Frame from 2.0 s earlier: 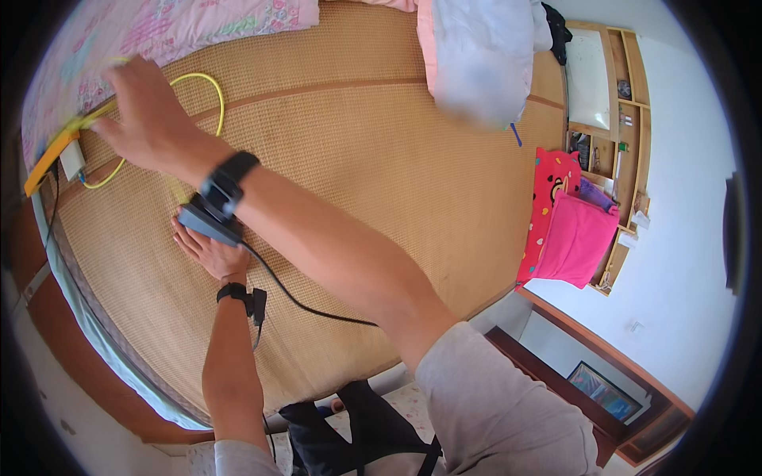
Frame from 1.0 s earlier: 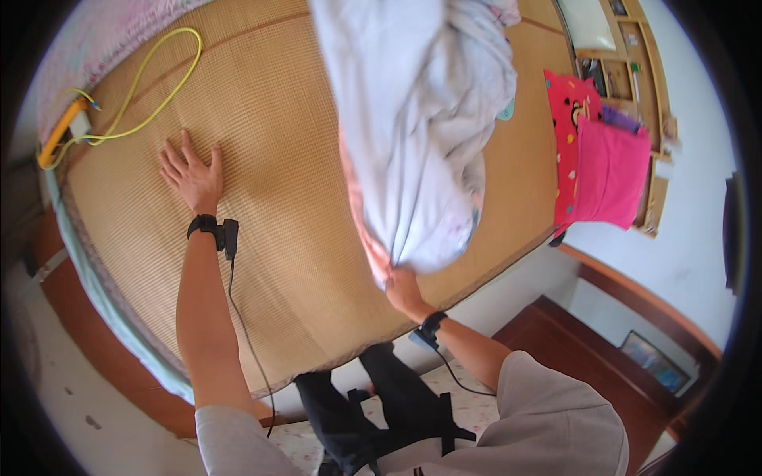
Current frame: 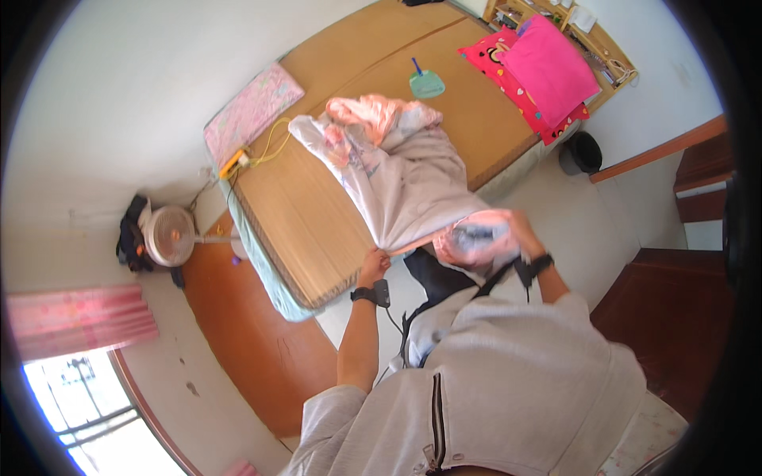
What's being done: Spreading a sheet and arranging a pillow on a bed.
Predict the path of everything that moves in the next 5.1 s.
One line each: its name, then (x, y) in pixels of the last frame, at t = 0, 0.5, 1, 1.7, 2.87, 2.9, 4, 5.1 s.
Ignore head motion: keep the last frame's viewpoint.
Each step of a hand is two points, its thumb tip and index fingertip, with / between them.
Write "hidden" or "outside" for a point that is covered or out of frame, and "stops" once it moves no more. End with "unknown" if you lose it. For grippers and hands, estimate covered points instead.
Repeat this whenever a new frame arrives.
gray floral and peach sheet: (399, 178) (357, 171) (371, 208) (371, 208) hidden hidden (384, 190) (379, 67)
green hand fan with blue handle: (426, 82) (426, 82) (426, 82) (431, 77) hidden hidden (412, 8) (412, 8)
left hand: (390, 249)/(389, 243) (353, 319)/(353, 311) (434, 338)/(437, 337) (454, 272)/(457, 278) (425, 275)/(434, 285) (429, 276)/(435, 285) (393, 253)/(374, 262) (163, 95)/(168, 91)
right hand: (501, 213)/(499, 216) (307, 323)/(297, 317) (483, 178)/(483, 177) (430, 74)/(429, 63) (365, 83)/(362, 77) (361, 88)/(358, 82) (438, 200)/(435, 179) outside

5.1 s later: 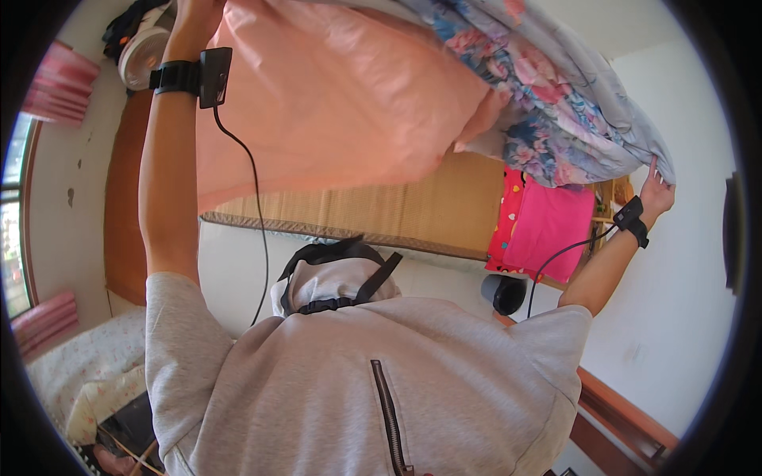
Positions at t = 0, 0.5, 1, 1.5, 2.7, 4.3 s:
gray floral and peach sheet: (429, 95) (407, 132) (385, 154) (389, 173) (319, 203) (284, 171)
left hand: outside (270, 103)/(284, 101) (269, 173)/(286, 176) (248, 191)/(267, 182) (210, 162)/(220, 165) (173, 68)/(177, 55)
right hand: (667, 173)/(665, 157) (492, 248)/(492, 246) (341, 213)/(333, 197) (363, 241)/(357, 220) (292, 339)/(295, 324) (335, 375)/(344, 369)

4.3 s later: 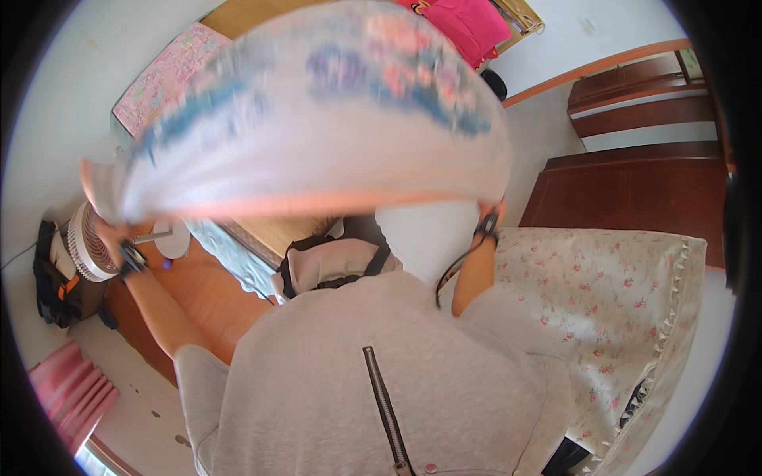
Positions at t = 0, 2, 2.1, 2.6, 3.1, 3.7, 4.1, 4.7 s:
gray floral and peach sheet: (321, 113) (306, 94) (321, 106) (326, 131) (312, 134) (326, 137) (312, 128) (296, 126)
left hand: (120, 207)/(109, 197) (146, 199)/(151, 203) (151, 220)/(155, 223) (151, 259)/(158, 258) (149, 269)/(159, 277) (155, 280)/(164, 289) (139, 265)/(121, 257) (48, 222)/(37, 204)
right hand: (498, 186)/(493, 179) (555, 187)/(547, 186) (530, 220)/(518, 218) (496, 251)/(484, 250) (509, 244)/(499, 244) (527, 254)/(520, 257) (473, 224)/(467, 218) (318, 193)/(317, 205)

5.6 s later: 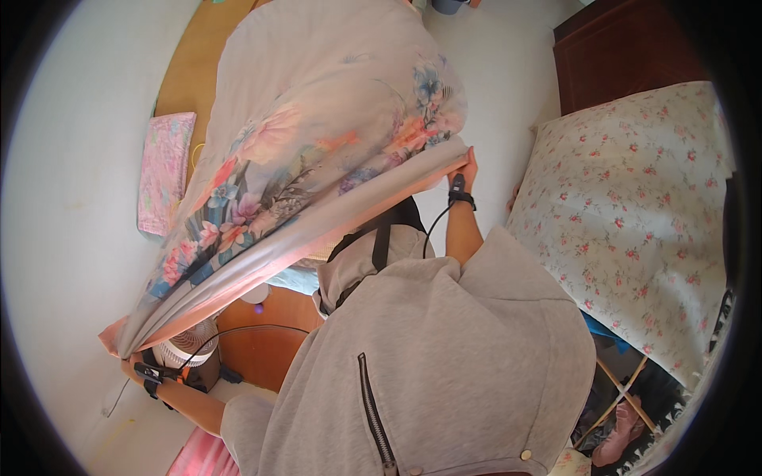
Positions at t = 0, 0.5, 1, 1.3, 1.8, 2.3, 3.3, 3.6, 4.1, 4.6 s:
gray floral and peach sheet: (321, 143) (335, 149) (327, 107) (330, 121) (326, 119) (319, 120) (286, 136) (277, 144) (270, 146) (262, 150)
left hand: (136, 346)/(127, 346) (152, 307)/(142, 297) (319, 190)/(315, 186) (353, 210)/(342, 211) (373, 230)/(370, 218) (340, 215)/(332, 219) (285, 198)/(291, 197) (286, 205)/(285, 193) (291, 203)/(295, 197) (292, 204)/(292, 199)
right hand: (472, 143)/(456, 135) (561, 166)/(559, 158) (330, 226)/(316, 225) (359, 201)/(355, 190) (384, 153)/(399, 146) (412, 106)/(416, 113) (282, 204)/(265, 200) (284, 208)/(271, 195) (291, 204)/(278, 197) (287, 203)/(282, 199)

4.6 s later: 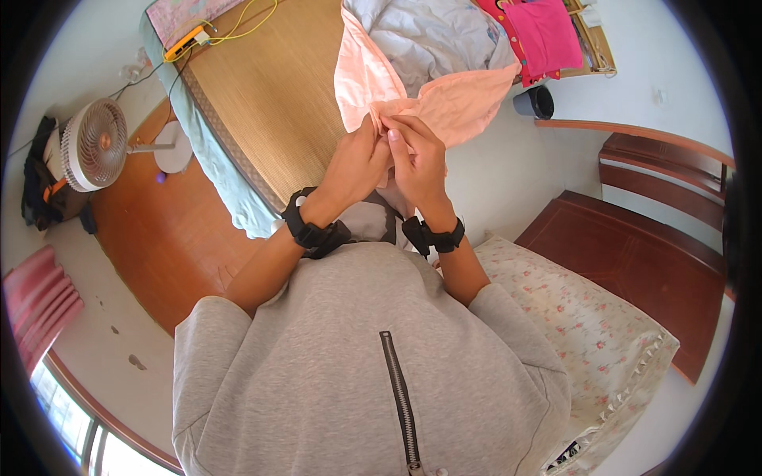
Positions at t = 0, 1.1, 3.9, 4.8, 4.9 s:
gray floral and peach sheet: (423, 71) (402, 50) (421, 23) (468, 35) (475, 33)
left hand: (386, 131)/(380, 125) (370, 133)/(356, 124) (310, 183)/(301, 177) (351, 202)/(350, 203) (376, 193)/(374, 202)
right hand: (393, 128)/(387, 119) (343, 16)/(343, 9) unknown

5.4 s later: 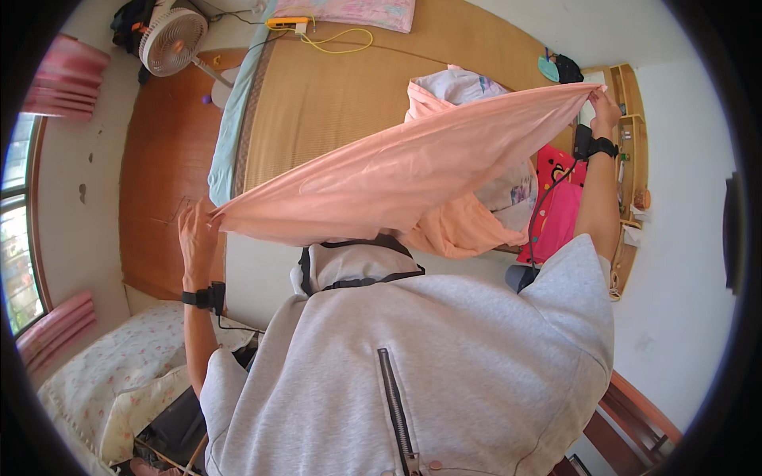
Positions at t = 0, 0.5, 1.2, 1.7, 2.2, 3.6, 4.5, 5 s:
gray floral and peach sheet: (423, 169) (378, 151) (480, 164) (614, 205) (397, 100) (273, 129) stops
left hand: (220, 214)/(214, 207) (211, 226)/(205, 226) (330, 215)/(325, 212) (555, 319)/(555, 311) (294, 194)/(294, 195) (217, 208)/(215, 205) (222, 174)/(221, 177) (220, 173)/(219, 174)
right hand: (597, 81)/(595, 80) (571, 33)/(571, 31) (621, 187)/(624, 177) unknown

